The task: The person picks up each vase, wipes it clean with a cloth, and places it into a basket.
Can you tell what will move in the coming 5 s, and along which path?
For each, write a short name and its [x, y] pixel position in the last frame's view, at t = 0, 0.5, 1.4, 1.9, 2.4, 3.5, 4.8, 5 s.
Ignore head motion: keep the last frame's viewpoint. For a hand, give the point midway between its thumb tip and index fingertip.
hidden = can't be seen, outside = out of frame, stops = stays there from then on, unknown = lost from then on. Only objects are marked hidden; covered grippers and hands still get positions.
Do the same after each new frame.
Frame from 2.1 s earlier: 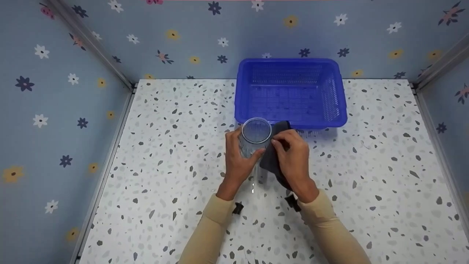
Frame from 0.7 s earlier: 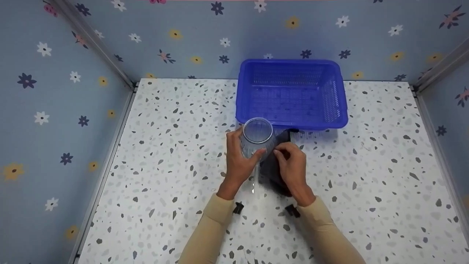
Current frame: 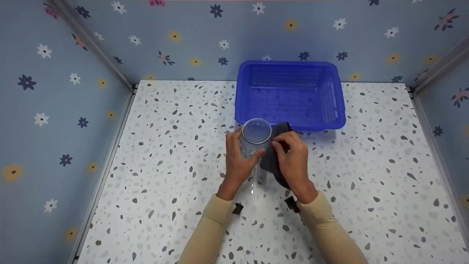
dark gray and green cloth: [276, 154] [274, 166] [276, 155] [276, 155] [274, 165] [276, 153] stops
right hand: [268, 137] [266, 150] [269, 137] [269, 139] [267, 149] [269, 136] stops

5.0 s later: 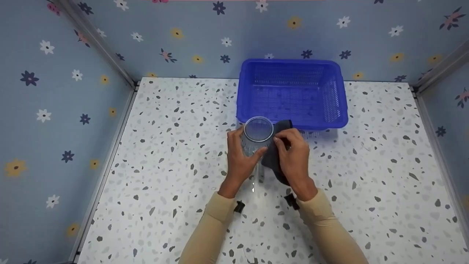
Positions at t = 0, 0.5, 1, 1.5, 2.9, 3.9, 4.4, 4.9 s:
dark gray and green cloth: [277, 152] [276, 162] [276, 165] [279, 154] [278, 156] [277, 161] [278, 153] [277, 162]
right hand: [269, 133] [270, 145] [267, 149] [273, 136] [270, 141] [269, 145] [269, 135] [269, 144]

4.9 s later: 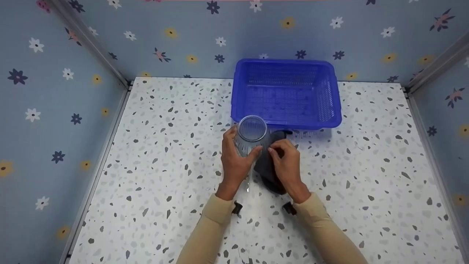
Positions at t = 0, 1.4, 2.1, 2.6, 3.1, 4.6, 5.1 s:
dark gray and green cloth: [271, 162] [272, 154] [270, 162] [271, 152] [271, 154] [272, 149] [271, 159]
right hand: [264, 144] [263, 135] [264, 144] [263, 134] [264, 137] [263, 133] [265, 142]

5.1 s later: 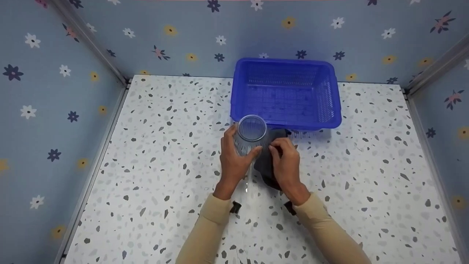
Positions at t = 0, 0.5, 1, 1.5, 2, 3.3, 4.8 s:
dark gray and green cloth: [270, 159] [270, 164] [272, 151] [272, 153] [270, 163] [272, 157] [290, 172]
right hand: [265, 143] [262, 147] [263, 133] [264, 137] [262, 148] [266, 143] [291, 163]

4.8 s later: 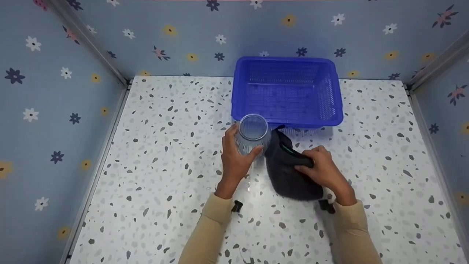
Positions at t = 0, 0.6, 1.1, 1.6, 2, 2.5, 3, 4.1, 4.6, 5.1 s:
dark gray and green cloth: [292, 170] [349, 153] [297, 177] [284, 181] [279, 179] [279, 179] [279, 179] [297, 178] stops
right hand: [293, 161] [318, 150] [293, 199] [278, 193] [280, 183] [259, 171] [288, 169] [309, 124] [305, 121] [306, 119]

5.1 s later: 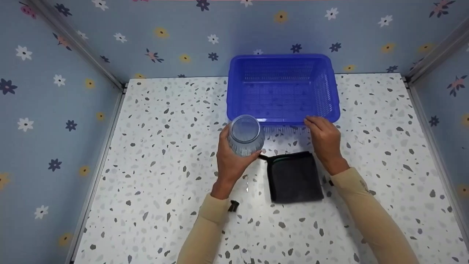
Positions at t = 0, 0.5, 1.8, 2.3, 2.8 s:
clear ribbed glass vase: [245, 137] [241, 126] [267, 93] [270, 100] [268, 104]
left hand: [241, 135] [236, 124] [273, 91] [279, 95] [282, 99]

